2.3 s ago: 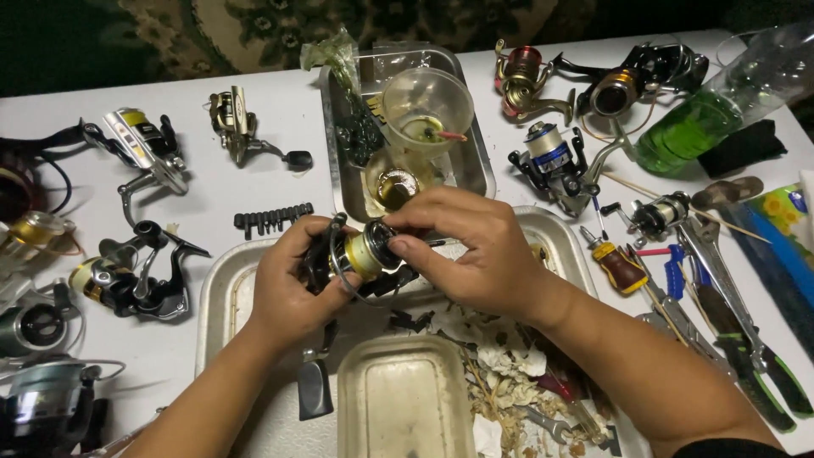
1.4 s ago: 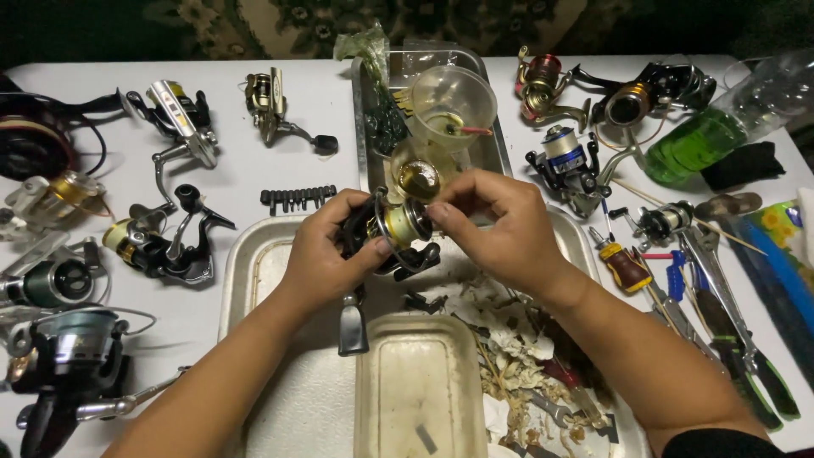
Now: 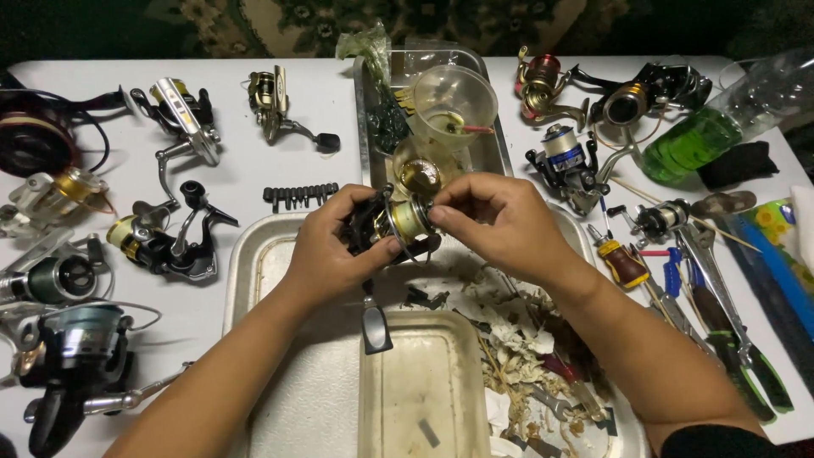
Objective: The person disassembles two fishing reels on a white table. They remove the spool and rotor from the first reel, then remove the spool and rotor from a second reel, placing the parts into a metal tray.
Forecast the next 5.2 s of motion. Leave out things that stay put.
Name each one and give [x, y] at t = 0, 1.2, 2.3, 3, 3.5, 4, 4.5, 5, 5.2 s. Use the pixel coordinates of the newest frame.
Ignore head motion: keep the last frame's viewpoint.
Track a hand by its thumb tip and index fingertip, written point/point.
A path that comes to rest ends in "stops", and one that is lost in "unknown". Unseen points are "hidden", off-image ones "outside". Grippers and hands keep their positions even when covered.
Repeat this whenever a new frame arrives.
gold spool with yellow line: [408, 220] [406, 219] [455, 177] [462, 183] [457, 195] stops
left hand: [400, 236]/[383, 205] [402, 244]/[383, 205] [399, 274]/[378, 207] [403, 274]/[381, 218] [404, 263]/[388, 221] [400, 257]/[388, 218] stops
right hand: [434, 215]/[433, 211] [421, 233]/[417, 186] [490, 159]/[458, 153] [489, 166]/[451, 167] [481, 178]/[445, 178] [475, 169]/[430, 185] [472, 167]/[431, 191] stops

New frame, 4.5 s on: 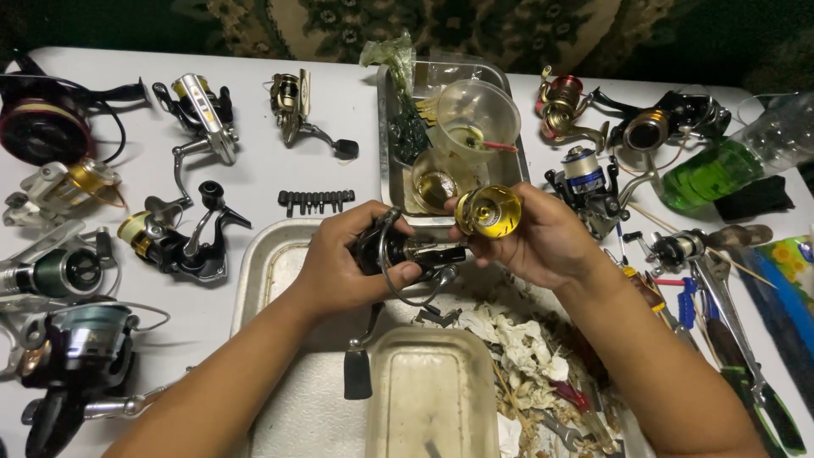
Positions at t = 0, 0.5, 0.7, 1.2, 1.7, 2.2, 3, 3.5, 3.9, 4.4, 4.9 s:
black spinning reel body: [385, 248] [385, 251] [384, 251] [384, 253] [384, 255] [387, 259] [338, 273] [323, 272] [304, 282] [317, 270] [310, 285]
gold spool with yellow line: [488, 212] [486, 215] [486, 215] [484, 216] [485, 217] [485, 216] [508, 193] [505, 203] [501, 212] [504, 209] [499, 206]
left hand: [419, 268]/[408, 233] [418, 270]/[407, 236] [419, 275]/[408, 238] [418, 273]/[407, 237] [416, 276]/[405, 239] [419, 281]/[405, 243] [374, 293]/[347, 241] [357, 299]/[330, 249] [335, 308]/[315, 260] [347, 292]/[320, 245] [337, 311]/[316, 264]
right hand: [499, 186]/[455, 207] [498, 191]/[455, 211] [497, 191]/[455, 210] [496, 195]/[454, 211] [497, 193]/[456, 210] [498, 195]/[458, 212] [528, 174]/[474, 183] [521, 186]/[478, 194] [522, 191]/[479, 201] [522, 198]/[484, 192] [517, 190]/[476, 191]

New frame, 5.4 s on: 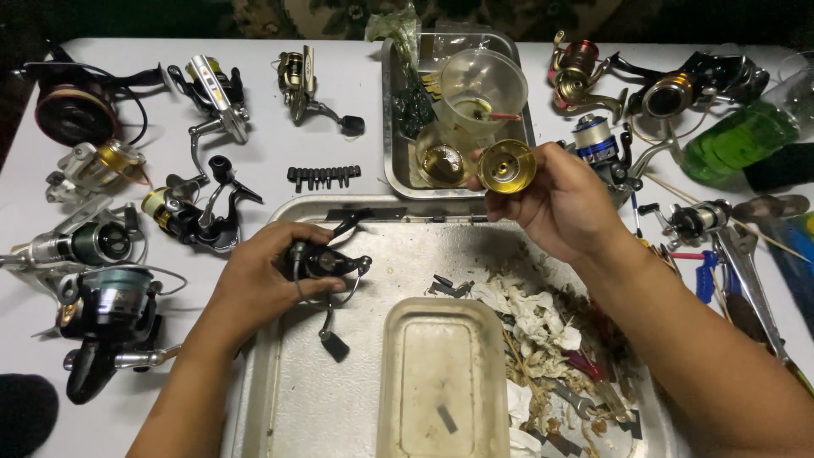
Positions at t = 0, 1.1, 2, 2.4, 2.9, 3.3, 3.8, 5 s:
gold spool with yellow line: [506, 167] [478, 197] [456, 202] [455, 210] [457, 224] [461, 220] [465, 219] [444, 197]
round black drag knob: hidden hidden [477, 205] [481, 209] [485, 224] [489, 221] [504, 225] [516, 208]
left hand: [338, 288]/[323, 244] [479, 267]/[495, 155] [436, 234]/[455, 177] [425, 241]/[452, 189] [433, 250]/[458, 200] [440, 249]/[461, 198] [441, 250]/[459, 197] [456, 238]/[451, 178]
right hand: [523, 149]/[482, 160] [511, 179]/[480, 190] [486, 211]/[474, 184] [483, 227]/[484, 194] [485, 251]/[494, 227] [486, 246]/[493, 216] [506, 251]/[511, 219] [544, 220]/[518, 184]

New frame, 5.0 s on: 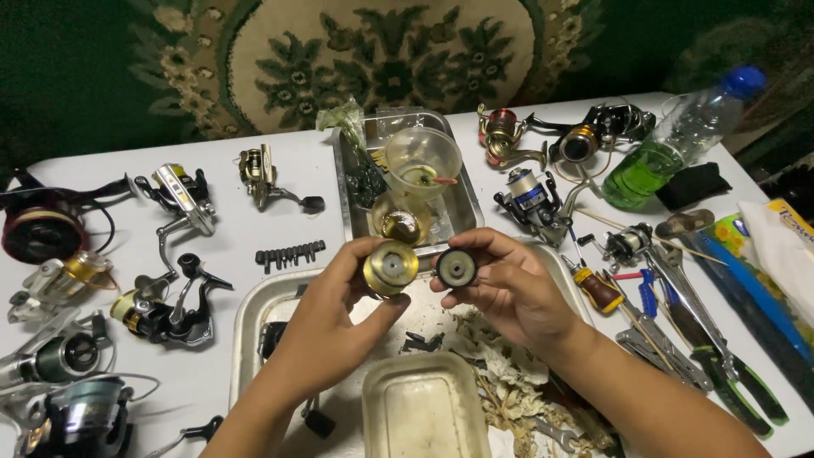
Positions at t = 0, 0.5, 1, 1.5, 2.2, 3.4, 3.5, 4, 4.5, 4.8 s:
gold spool with yellow line: [390, 267] [386, 294] [386, 302] [388, 300] [384, 294] outside outside outside stops
round black drag knob: [455, 267] [429, 291] [426, 300] [429, 302] [430, 300] [454, 243] [454, 249] [455, 257] [462, 261] [483, 275]
left hand: [405, 302]/[395, 250] [425, 317]/[396, 266] [427, 322]/[400, 272] [425, 317]/[399, 268] [425, 312]/[397, 268] outside/[303, 453] outside/[306, 449] outside/[298, 438] [301, 413]/[297, 376] [342, 352]/[347, 332]
right hand: [479, 274]/[454, 246] [444, 302]/[431, 271] [441, 312]/[431, 280] [446, 303]/[420, 282] [447, 300]/[422, 277] [469, 248]/[448, 227] [472, 249]/[447, 232] [470, 256]/[447, 239] [479, 261]/[453, 243] [502, 277]/[474, 252]

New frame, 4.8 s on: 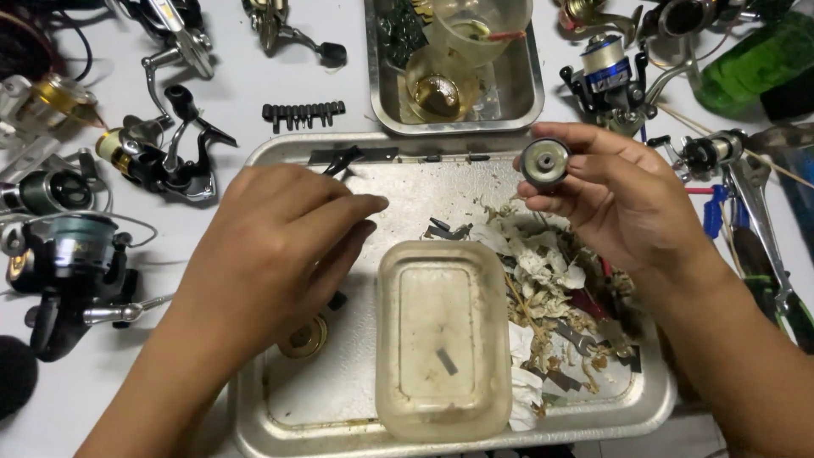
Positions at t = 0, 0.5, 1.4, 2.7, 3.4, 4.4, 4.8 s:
round black drag knob: [546, 162] [532, 154] [415, 175] hidden hidden [418, 175] [418, 175]
left hand: [368, 227]/[376, 204] [276, 211]/[283, 199] [256, 224]/[264, 220] [243, 227]/[258, 219] stops
right hand: [572, 167]/[539, 132] [546, 163]/[522, 124] [413, 179]/[399, 151] [377, 210]/[384, 203] [378, 216]/[389, 208] [490, 253]/[470, 255] [467, 266]/[466, 253]

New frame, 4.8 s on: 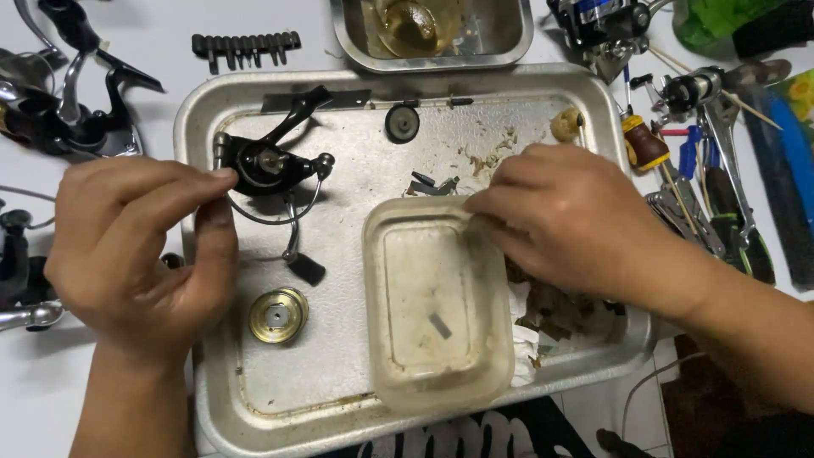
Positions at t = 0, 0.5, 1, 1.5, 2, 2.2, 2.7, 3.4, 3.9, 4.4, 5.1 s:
left hand: [211, 194]/[221, 181] [205, 191]/[218, 184] [208, 191]/[220, 185] [213, 196]/[225, 181] [217, 188]/[228, 176] [212, 188]/[229, 176] [203, 193]/[221, 179] [215, 202]/[231, 185] [213, 202]/[231, 186] [239, 212]/[246, 191] [452, 349]/[462, 327]
right hand: [472, 225]/[471, 211] [467, 222]/[485, 257] [467, 215]/[489, 250] [450, 249]/[446, 256] [470, 235]/[457, 239] [464, 239]/[454, 241] [498, 257]/[491, 268] [463, 237]/[448, 236] [455, 229]/[450, 240] [453, 233]/[446, 242] [466, 336]/[457, 336]

